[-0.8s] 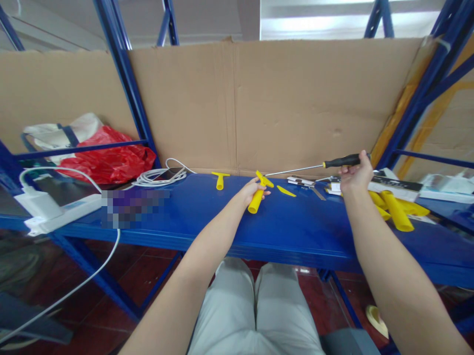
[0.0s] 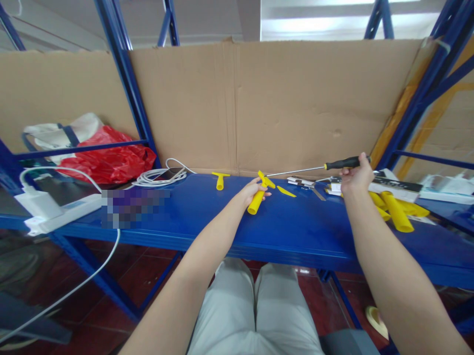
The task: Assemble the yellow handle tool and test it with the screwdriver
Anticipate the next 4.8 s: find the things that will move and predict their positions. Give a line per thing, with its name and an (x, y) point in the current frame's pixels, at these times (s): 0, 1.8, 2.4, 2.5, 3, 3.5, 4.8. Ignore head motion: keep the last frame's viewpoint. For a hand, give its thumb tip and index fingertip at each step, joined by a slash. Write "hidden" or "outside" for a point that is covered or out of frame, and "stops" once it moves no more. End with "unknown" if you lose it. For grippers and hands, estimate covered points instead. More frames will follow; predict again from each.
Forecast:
black and yellow screwdriver: (321, 167) (312, 169) stops

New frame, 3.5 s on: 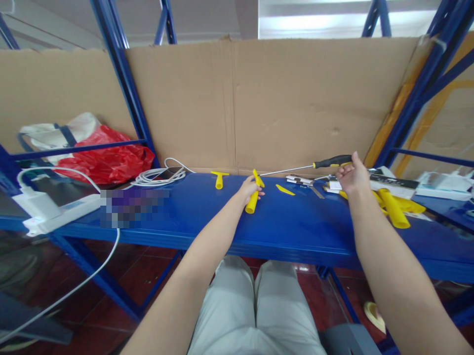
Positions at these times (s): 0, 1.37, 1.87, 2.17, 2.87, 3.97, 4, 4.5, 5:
black and yellow screwdriver: (310, 166) (309, 166) (310, 167) (310, 168) (310, 166) (312, 170) (312, 170) (313, 175) (308, 184)

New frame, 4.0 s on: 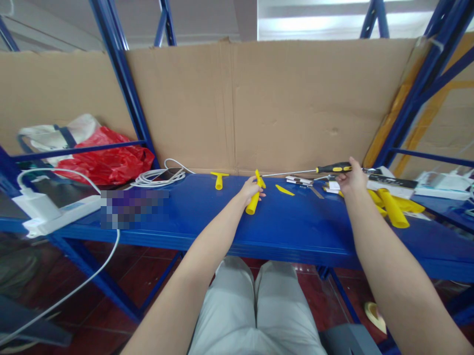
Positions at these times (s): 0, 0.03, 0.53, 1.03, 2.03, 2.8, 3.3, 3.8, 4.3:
black and yellow screwdriver: (312, 171) (312, 171) (313, 176) (307, 185) (299, 198) stops
black and white cardboard sleeve: (300, 179) (300, 179) (300, 179) (300, 179) (300, 179) (300, 179) (296, 179) (299, 168) (273, 170)
left hand: (262, 191)/(259, 176) (263, 191)/(259, 176) (258, 189)/(251, 174) (255, 187)/(255, 177) (258, 189)/(260, 186) (251, 186)/(255, 180) (250, 184)/(255, 178) (253, 188)/(254, 184) (260, 172)/(265, 176)

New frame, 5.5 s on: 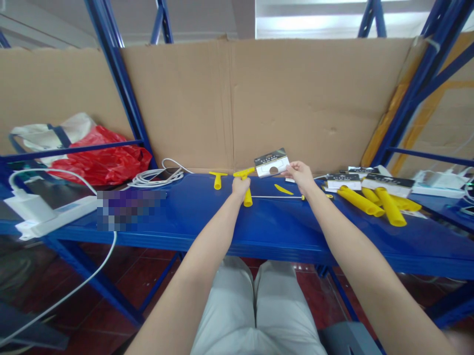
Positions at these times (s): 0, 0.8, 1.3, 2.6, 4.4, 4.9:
yellow T-shaped scraper: hidden (228, 174) (266, 185) (276, 197) (295, 178) (359, 188)
black and white cardboard sleeve: (272, 163) (262, 169) (258, 172) (260, 179) (287, 156) (344, 175)
right hand: (283, 165)/(288, 167) (273, 166)/(280, 170) (271, 172)/(276, 172) (270, 177)/(277, 174) (291, 173)/(283, 168) (356, 184)/(348, 183)

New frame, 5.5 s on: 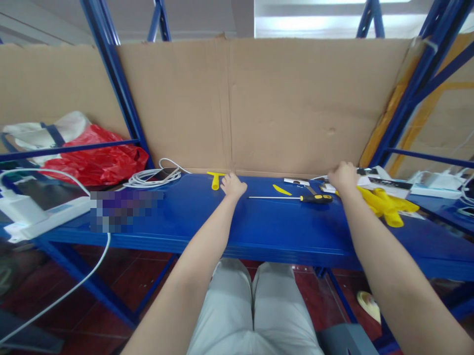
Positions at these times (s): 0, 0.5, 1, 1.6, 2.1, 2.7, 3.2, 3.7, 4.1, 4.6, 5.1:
yellow T-shaped scraper: (216, 180) (216, 180) (224, 183) (242, 187) (251, 189) (251, 188) (252, 188) (257, 189) (263, 187) stops
metal scraper blade: (311, 190) (311, 190) (311, 190) (311, 190) (311, 190) (316, 184) (291, 173) (274, 179) (278, 181) (277, 179) (279, 177)
left hand: (242, 184)/(238, 176) (230, 188)/(230, 183) (238, 185)/(236, 181) (246, 194)/(244, 184) (249, 191)/(246, 187) (248, 191)/(247, 188) (248, 189)/(250, 188) (256, 193)/(253, 189) (261, 192)/(262, 186) (261, 192)/(263, 187) (260, 190)/(264, 181)
right hand: (333, 170)/(335, 168) (314, 179)/(310, 177) (313, 180)/(308, 178) (319, 189)/(317, 190) (310, 193)/(315, 189) (315, 187)/(319, 184) (291, 177)/(294, 172) (275, 185)/(279, 181) (279, 182)/(282, 179) (276, 185)/(282, 181) (274, 183)/(281, 186)

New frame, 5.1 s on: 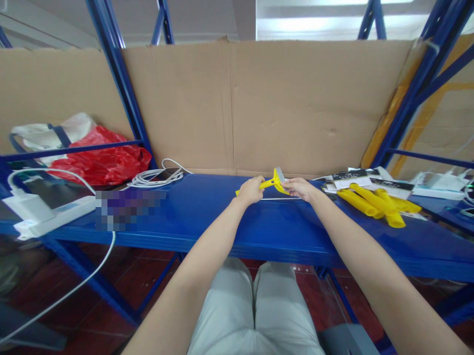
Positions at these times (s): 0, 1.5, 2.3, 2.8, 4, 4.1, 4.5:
yellow T-shaped scraper: (262, 185) (252, 189) (259, 190) (258, 188) (251, 190) stops
metal scraper blade: (281, 177) (273, 179) (282, 182) (281, 180) (272, 182) stops
left hand: (261, 190)/(265, 182) (259, 189)/(272, 181) (266, 190)/(281, 184) (266, 188)/(278, 181) (260, 189)/(269, 180) stops
right hand: (275, 184)/(282, 186) (274, 186)/(275, 188) (279, 178)/(280, 180) (282, 175)/(280, 180) (288, 192)/(289, 195) (289, 193)/(290, 194) (294, 186)/(292, 187)

